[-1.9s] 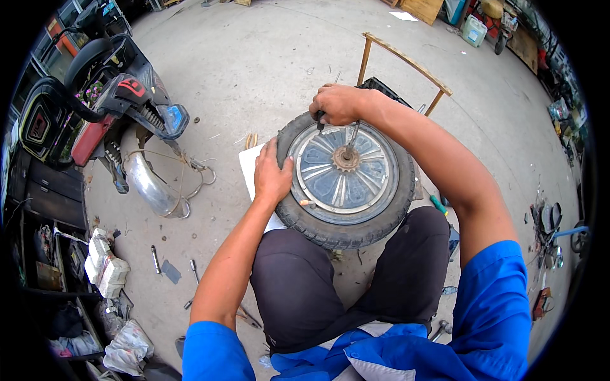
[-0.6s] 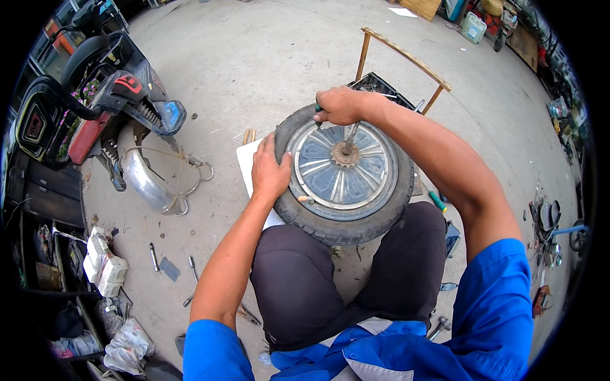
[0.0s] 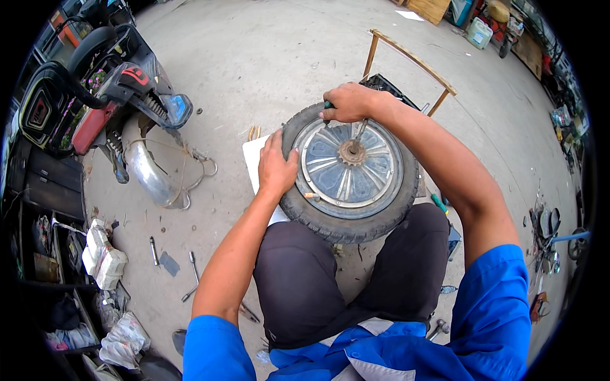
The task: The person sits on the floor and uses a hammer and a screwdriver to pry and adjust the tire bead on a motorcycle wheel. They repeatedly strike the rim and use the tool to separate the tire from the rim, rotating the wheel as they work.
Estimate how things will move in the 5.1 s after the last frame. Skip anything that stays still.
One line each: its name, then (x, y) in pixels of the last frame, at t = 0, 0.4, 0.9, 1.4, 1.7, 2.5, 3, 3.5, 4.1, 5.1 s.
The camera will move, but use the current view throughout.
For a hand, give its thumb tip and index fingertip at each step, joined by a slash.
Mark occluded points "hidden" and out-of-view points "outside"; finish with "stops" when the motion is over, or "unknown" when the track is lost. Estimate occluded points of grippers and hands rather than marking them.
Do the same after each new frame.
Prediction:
green-and-black-handled screwdriver tool: (335, 100) (336, 95) (307, 115) (300, 115) (290, 116) (275, 129) (276, 123) (271, 122) (277, 118) (265, 149)
right hand: (323, 116)/(334, 105) (322, 109)/(333, 100) (307, 142)/(304, 127) (310, 142)/(302, 130) (314, 139)/(300, 134) (308, 145)/(301, 149) (298, 131)/(285, 133) (279, 130)/(284, 136) (280, 119)/(283, 129) (280, 150)/(283, 153)

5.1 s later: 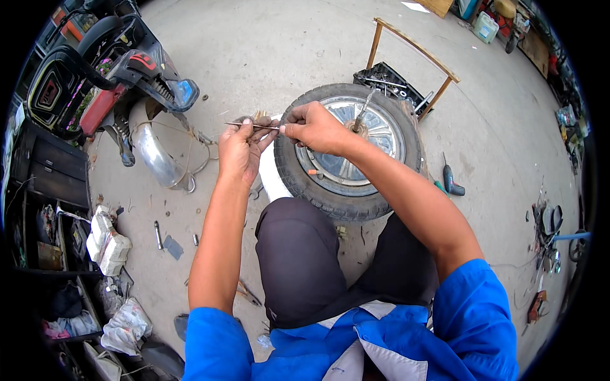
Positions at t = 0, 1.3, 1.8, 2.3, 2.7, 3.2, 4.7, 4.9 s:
green-and-black-handled screwdriver tool: (270, 128) (274, 159) (269, 156) (267, 149) (264, 151) (299, 157) (295, 181) (294, 178)
left hand: (248, 117)/(258, 119) (238, 169)/(256, 164) (235, 155)/(252, 154) (238, 140)/(254, 144) (230, 153)/(250, 151) (264, 147)/(270, 152) (262, 188)/(258, 185) (262, 180)/(258, 177)
right hand: (284, 129)/(287, 133) (287, 161)/(290, 155) (282, 156)/(289, 152) (280, 150)/(287, 149) (280, 151)/(286, 148) (314, 161)/(320, 166) (312, 182)/(314, 175) (311, 178)/(314, 172)

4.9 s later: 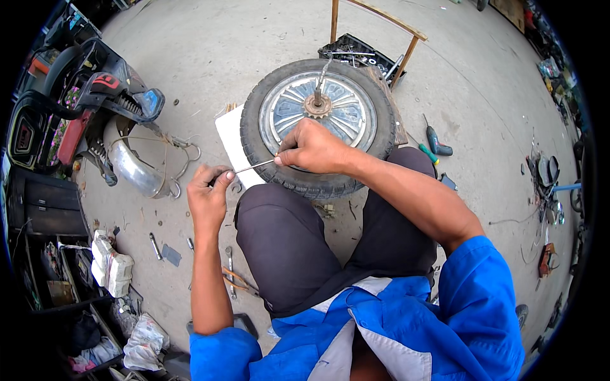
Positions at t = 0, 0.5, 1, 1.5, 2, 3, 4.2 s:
green-and-black-handled screwdriver tool: (263, 164) (263, 166) (304, 144) (311, 142) (308, 141) (305, 134) (307, 145)
left hand: (232, 172)/(228, 170) (235, 180)/(232, 178) (260, 158)/(259, 153) (268, 153)/(269, 147) (268, 148)/(263, 147) (268, 129)/(265, 129) (270, 151)/(263, 152)
right hand: (280, 161)/(283, 155) (282, 161)/(284, 156) (320, 143)/(323, 142) (327, 141)/(328, 141) (324, 144)/(327, 144) (320, 136)/(323, 135) (320, 135)/(322, 133)

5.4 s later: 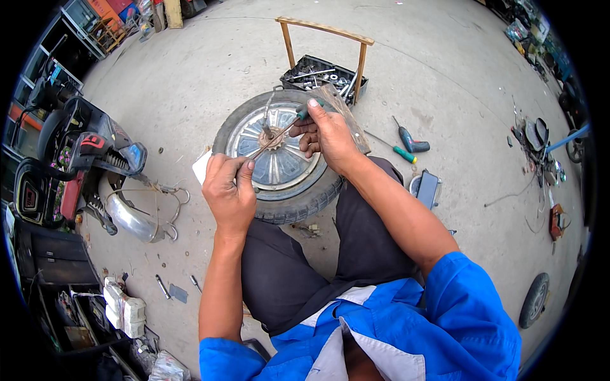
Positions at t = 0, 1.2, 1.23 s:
green-and-black-handled screwdriver tool: (281, 133) (335, 117) (335, 117)
left hand: (252, 162)/(248, 163) (238, 157)/(242, 168) (238, 157)/(242, 168)
right hand: (313, 100)/(296, 126) (320, 126)/(331, 121) (321, 126)/(332, 121)

